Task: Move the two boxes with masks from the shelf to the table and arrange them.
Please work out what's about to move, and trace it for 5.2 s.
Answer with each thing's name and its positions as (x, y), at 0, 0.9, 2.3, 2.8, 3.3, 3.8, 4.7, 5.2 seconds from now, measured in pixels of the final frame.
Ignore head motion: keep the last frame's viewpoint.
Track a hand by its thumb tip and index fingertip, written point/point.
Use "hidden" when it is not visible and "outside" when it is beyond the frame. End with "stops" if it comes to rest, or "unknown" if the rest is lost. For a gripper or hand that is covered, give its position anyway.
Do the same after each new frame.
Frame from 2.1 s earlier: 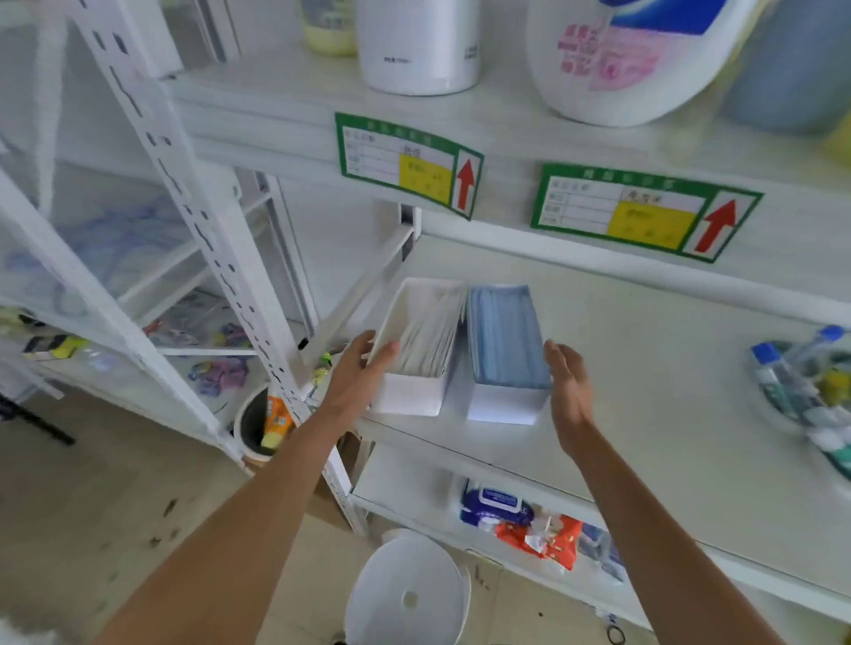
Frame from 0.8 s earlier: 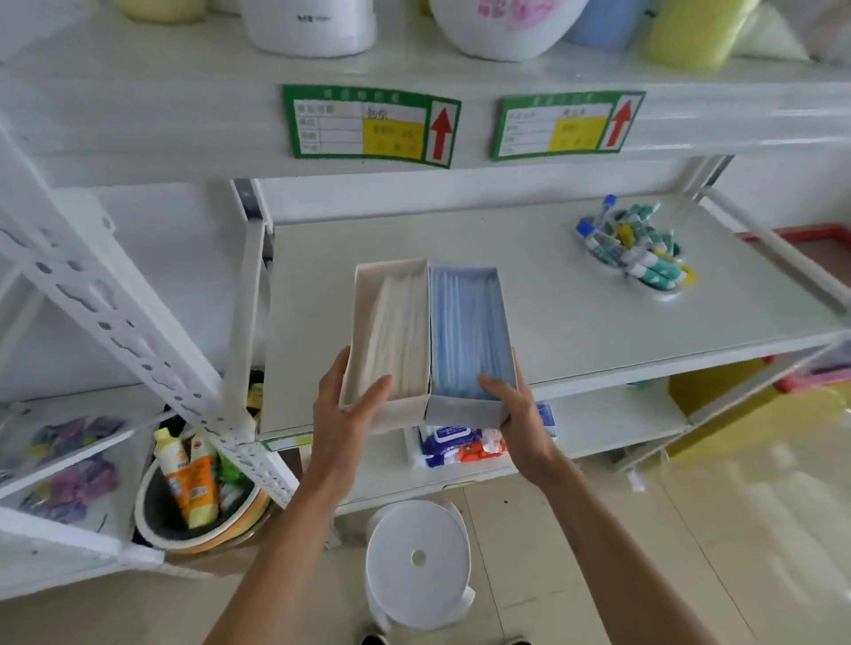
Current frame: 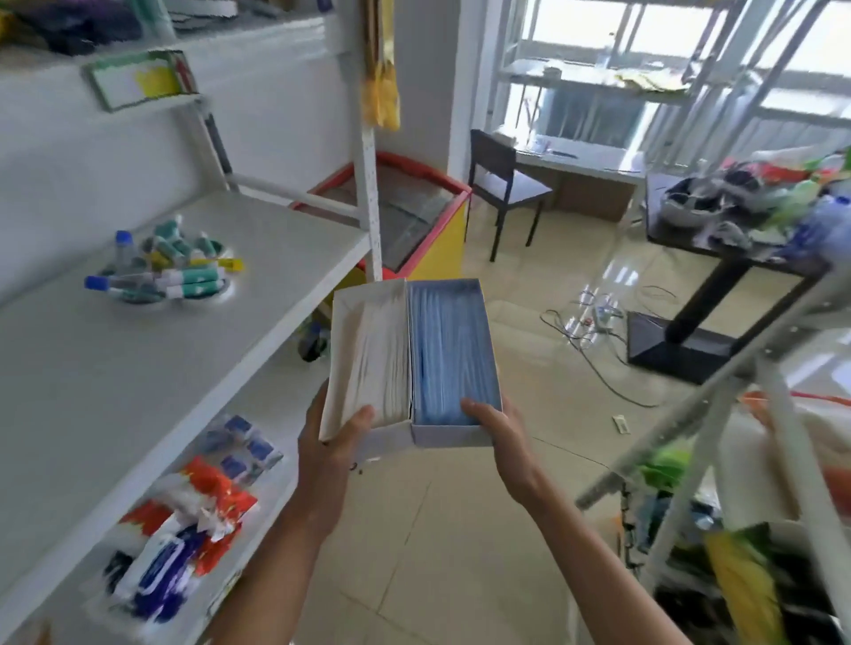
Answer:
open box of white masks: (370, 364) (483, 248) (555, 144) (571, 119) (579, 100) (586, 85) (596, 65) (591, 55)
open box of blue masks: (452, 359) (542, 258) (593, 157) (603, 133) (606, 112) (614, 93) (617, 70) (609, 61)
left hand: (368, 410)/(347, 378) (478, 269)/(462, 258) (549, 151)/(542, 147) (566, 123)/(558, 123) (574, 103)/(567, 104) (584, 86)/(574, 87) (594, 68)/(586, 68) (592, 54)/(580, 60)
right hand: (463, 402)/(462, 379) (545, 282)/(548, 271) (596, 166)/(598, 166) (606, 137)/(609, 144) (608, 115)/(609, 120) (617, 95)/(615, 102) (620, 72)/(620, 75) (611, 65)/(611, 65)

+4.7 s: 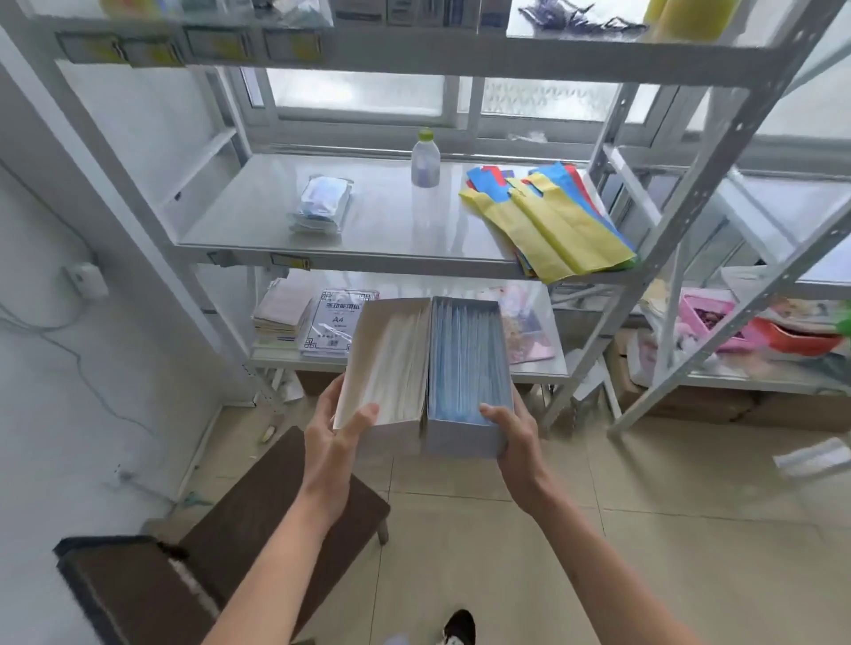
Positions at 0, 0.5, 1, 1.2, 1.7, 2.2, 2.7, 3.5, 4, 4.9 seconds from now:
open box of white masks: (387, 370) (377, 263) (350, 213) (340, 198) (246, 194) (215, 183) (237, 180) stops
open box of blue masks: (468, 372) (437, 268) (403, 215) (389, 199) (298, 182) (258, 179) (279, 183) stops
left hand: (379, 406)/(358, 374) (373, 281)/(349, 274) (346, 230)/(330, 226) (336, 213)/(318, 210) (243, 213)/(242, 225) (206, 190)/(199, 191) (228, 186)/(221, 190) (233, 183)/(237, 175) (247, 177)/(249, 176) (249, 178)/(247, 167)
right hand: (480, 406)/(483, 375) (447, 290)/(446, 276) (414, 229)/(412, 221) (399, 213)/(398, 205) (309, 193)/(314, 189) (261, 188)/(280, 188) (285, 195)/(308, 191) (250, 185)/(254, 173) (273, 185)/(289, 174) (253, 174)/(261, 166)

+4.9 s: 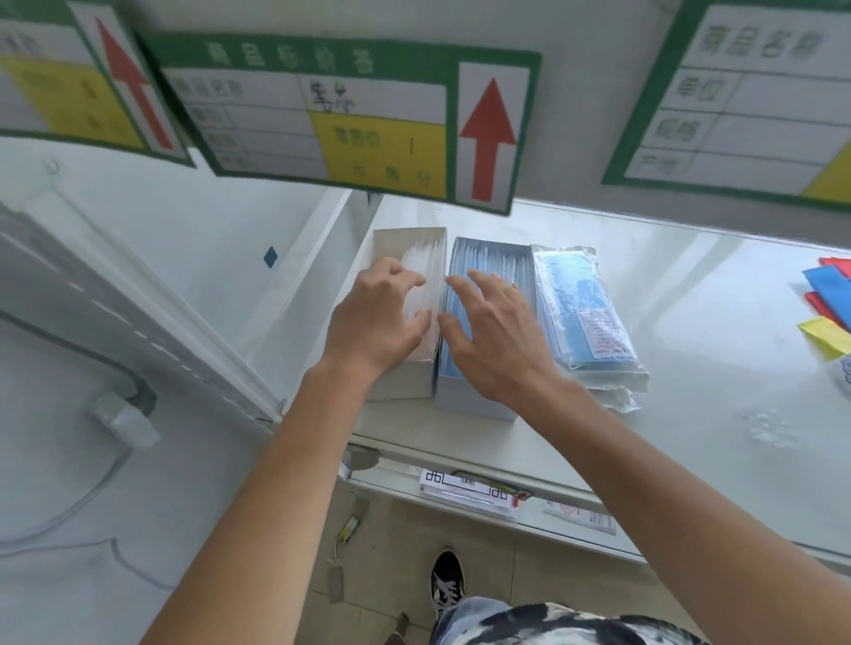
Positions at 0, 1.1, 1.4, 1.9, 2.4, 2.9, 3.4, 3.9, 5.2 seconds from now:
open box of white masks: (406, 306) (403, 306) (397, 307) (389, 304) (384, 297) stops
left hand: (427, 307)/(421, 276) (411, 297)/(409, 287) (419, 289)/(406, 280) (401, 315)/(418, 295) (474, 320)/(484, 296) (499, 308)/(471, 311) (491, 299)/(474, 306) (472, 302)/(477, 290) (460, 308)/(485, 280)
right hand: (443, 312)/(452, 279) (440, 317)/(448, 284) (442, 316)/(445, 284) (488, 331)/(515, 298) (505, 335)/(495, 292) (501, 324)/(515, 349) (505, 308)/(498, 320) (531, 335)/(534, 280) (497, 303)/(506, 337)

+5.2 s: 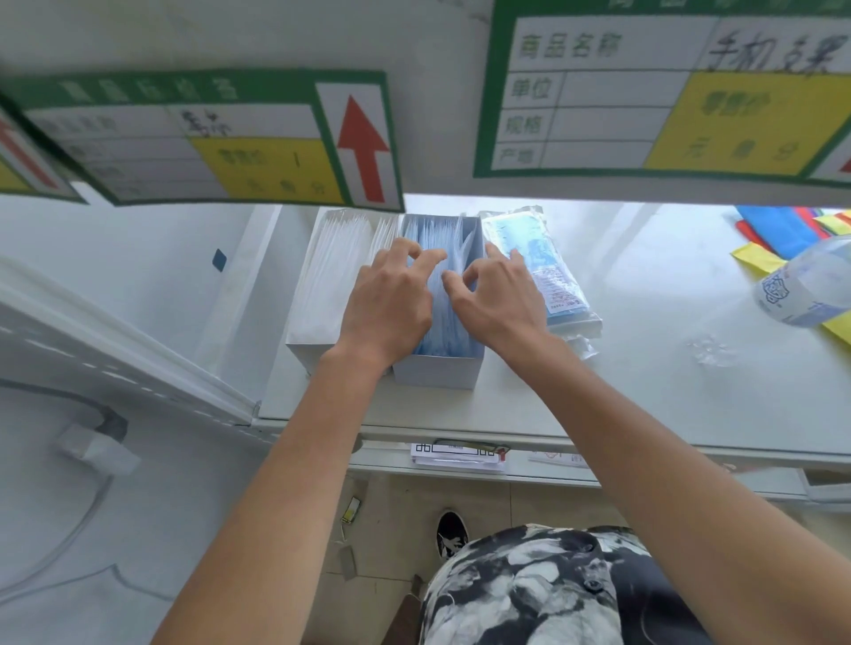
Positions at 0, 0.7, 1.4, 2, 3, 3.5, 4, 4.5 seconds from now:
plastic packs of blue masks: (541, 274) (541, 274) (541, 274) (541, 274) (541, 274) (541, 274) (541, 274) (518, 290)
left hand: (416, 285)/(437, 255) (437, 276)/(430, 263) (421, 284)/(428, 268) (477, 276)/(435, 276) (425, 277)/(427, 259) (415, 283)/(423, 267) (403, 263)/(409, 260) (382, 294)/(354, 266)
right hand: (452, 275)/(465, 306) (465, 281)/(481, 312) (463, 284)/(482, 248) (490, 287)/(482, 250) (471, 278)/(479, 247) (454, 293)/(473, 250) (471, 257)/(488, 229) (509, 302)/(539, 278)

